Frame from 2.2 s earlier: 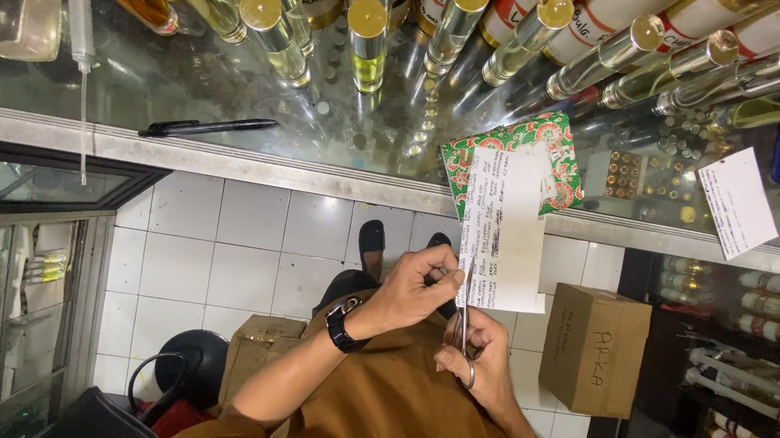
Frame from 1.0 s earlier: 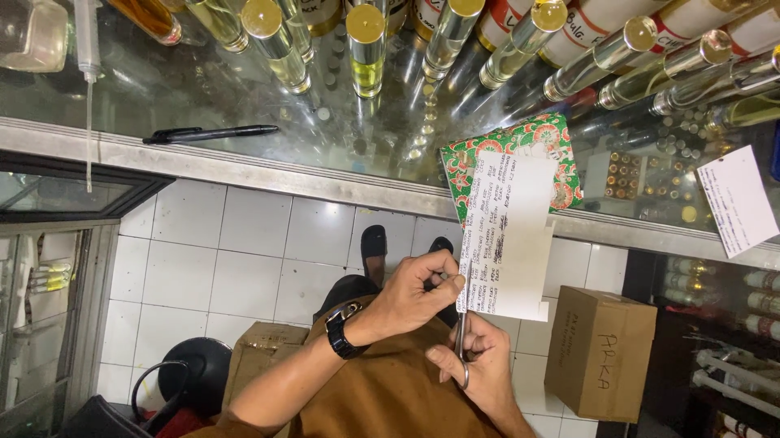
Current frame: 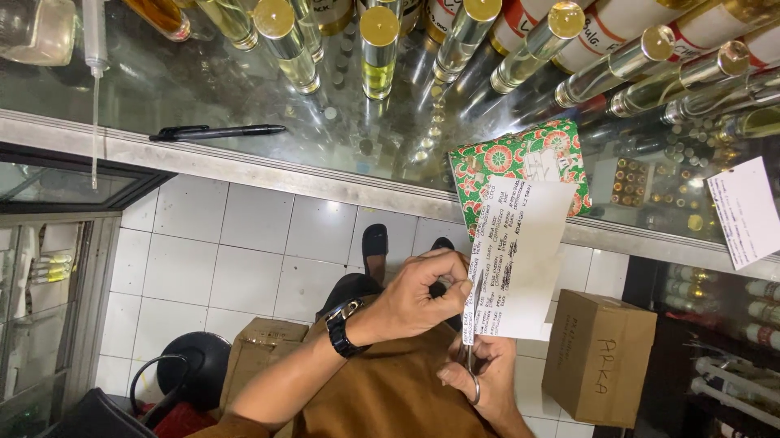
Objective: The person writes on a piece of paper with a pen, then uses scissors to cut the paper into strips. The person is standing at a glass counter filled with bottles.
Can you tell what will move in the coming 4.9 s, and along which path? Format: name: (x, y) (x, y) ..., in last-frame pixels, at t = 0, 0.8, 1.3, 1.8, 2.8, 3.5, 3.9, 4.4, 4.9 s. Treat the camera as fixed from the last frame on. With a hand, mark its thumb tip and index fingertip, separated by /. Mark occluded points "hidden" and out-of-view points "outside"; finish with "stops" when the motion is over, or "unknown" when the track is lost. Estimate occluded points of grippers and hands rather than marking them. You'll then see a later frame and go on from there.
metal scissors: (470, 347) (469, 351) (464, 348) (468, 355) (481, 360) (485, 333) (476, 329) (478, 327) (478, 318)
handwritten white paper sheet: (516, 259) (522, 266) (505, 260) (508, 273) (482, 253) (525, 261) (526, 267) (527, 265) (527, 260)
narrow handwritten paper strip: hidden hidden hidden hidden (443, 303) (477, 309) (471, 307) (474, 305) (477, 299)
left hand: (465, 284)/(456, 293) (471, 287)/(461, 296) (458, 270)/(452, 278) (458, 284)/(454, 288) (439, 272)/(435, 276) (475, 293)/(467, 306) (467, 294)/(465, 302) (472, 293)/(469, 301) (473, 290)/(470, 300)
right hand: (440, 368)/(453, 355) (432, 360)/(454, 365) (423, 361)/(449, 373) (428, 370)/(453, 361) (468, 422)/(475, 392) (458, 372)/(460, 332) (447, 364)/(454, 325) (451, 363)/(460, 335) (444, 350)/(466, 332)

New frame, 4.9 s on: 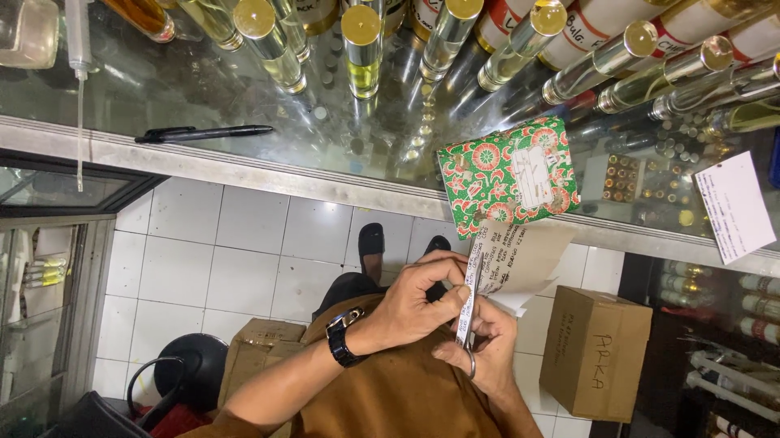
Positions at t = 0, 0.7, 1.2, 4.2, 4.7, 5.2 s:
metal scissors: (470, 316) (474, 310) (471, 307) hidden (533, 255) (527, 248)
handwritten white paper sheet: (517, 258) (512, 255) (510, 255) (567, 188) (579, 196) (580, 197)
narrow handwritten paper strip: (468, 297) (466, 309) (462, 308) (527, 264) (540, 261) (536, 258)
left hand: (464, 288)/(461, 299) (462, 273)/(457, 277) (460, 272)/(455, 279) (518, 205)/(521, 199) (532, 201)/(519, 208) (528, 198)/(513, 212)

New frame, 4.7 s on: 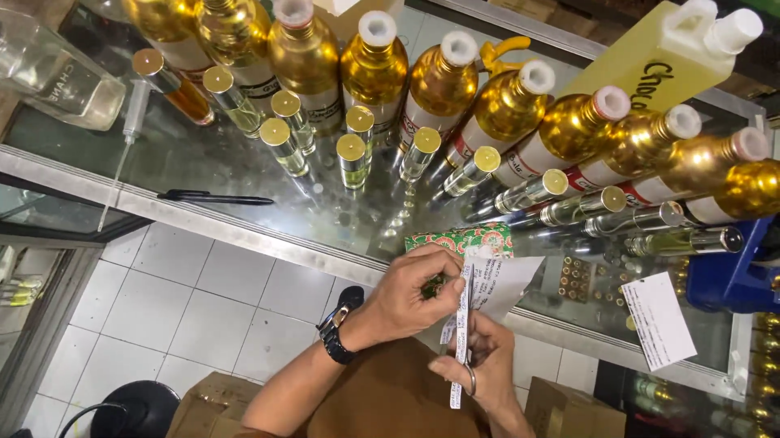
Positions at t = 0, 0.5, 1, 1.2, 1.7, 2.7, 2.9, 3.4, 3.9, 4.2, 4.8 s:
metal scissors: (469, 331) (465, 324) (456, 321) (453, 315) (450, 293) (446, 268) (530, 288) (515, 284) (453, 344) (458, 335) (461, 333)
handwritten white paper sheet: (497, 283) (496, 285) (491, 277) (487, 267) (480, 256) (457, 237) (440, 254) stops
narrow handwritten paper strip: (462, 335) (457, 331) (447, 315) (442, 308) (442, 291) (429, 274) (401, 306) (445, 306) (434, 289) (445, 298) (449, 297)
left hand: (459, 283)/(450, 288) (455, 280)/(443, 290) (444, 271)/(437, 280) (442, 263)/(436, 271) (430, 251)/(430, 258) (418, 235)/(418, 242) (407, 253)/(406, 254) (439, 311)/(441, 295) (425, 290)/(414, 300) (439, 298)/(424, 307) (446, 299)/(430, 306)
right hand: (431, 363)/(453, 349) (426, 357)/(443, 332) (413, 347)/(442, 332) (409, 337)/(442, 327) (412, 324)/(434, 310) (418, 318)/(443, 295) (492, 290)/(485, 284) (466, 289)/(471, 306) (423, 395)/(443, 365) (432, 385)/(442, 348) (434, 382)/(450, 352)

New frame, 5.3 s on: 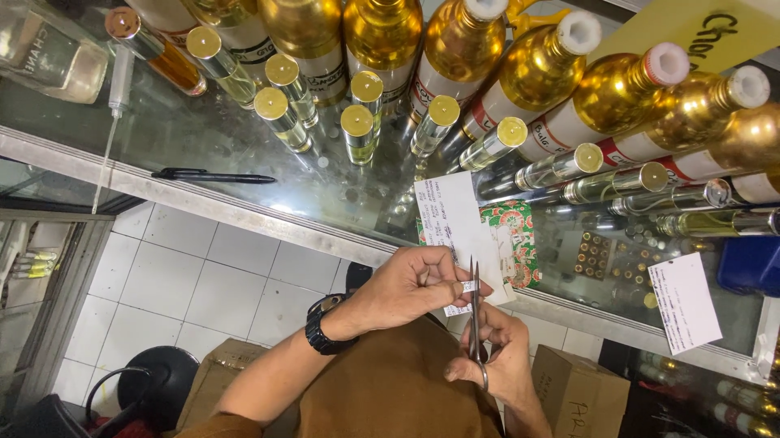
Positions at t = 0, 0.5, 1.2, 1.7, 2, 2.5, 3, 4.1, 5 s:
metal scissors: (475, 319) (493, 310) (554, 269) (480, 316) (476, 319) (460, 318) stops
narrow handwritten paper strip: (467, 287) (468, 299) (515, 289) (491, 237) (495, 217) (491, 279) (499, 280) (500, 281) (481, 283)
tiny paper label: hidden (457, 293) (369, 79) stops
left hand: (462, 287)/(447, 295) (458, 296)/(461, 286) (405, 331)/(409, 311) (411, 278)/(416, 281) (414, 258)/(415, 263) (433, 287)/(418, 296) (439, 292)/(423, 299) (436, 290)/(421, 298) (427, 277)/(416, 288)
right hand: (442, 368)/(467, 346) (448, 332)/(465, 308) (508, 291)/(507, 291) (518, 343)/(454, 331) (473, 358)/(448, 344) (425, 372)/(433, 306) (427, 374)/(435, 306) (429, 376)/(444, 333) (443, 380)/(440, 325)

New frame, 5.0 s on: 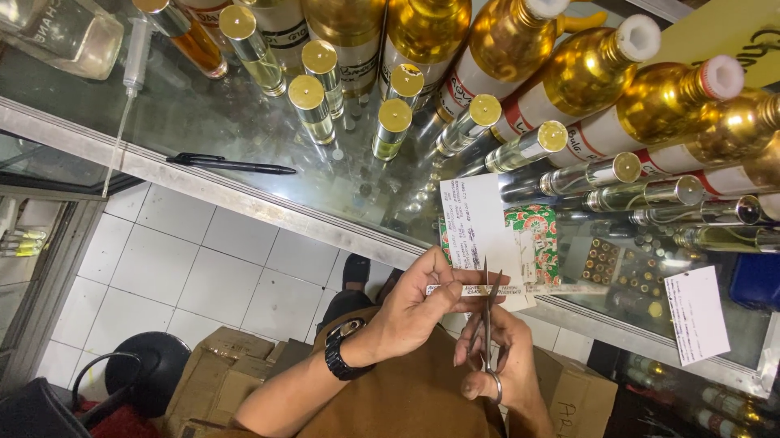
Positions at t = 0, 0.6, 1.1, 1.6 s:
narrow handwritten paper strip: (514, 290) (504, 285) (495, 282) (482, 290)
right hand: (467, 385)/(459, 328) (446, 380)/(458, 330) (448, 381)/(468, 347) (445, 386)/(464, 347)

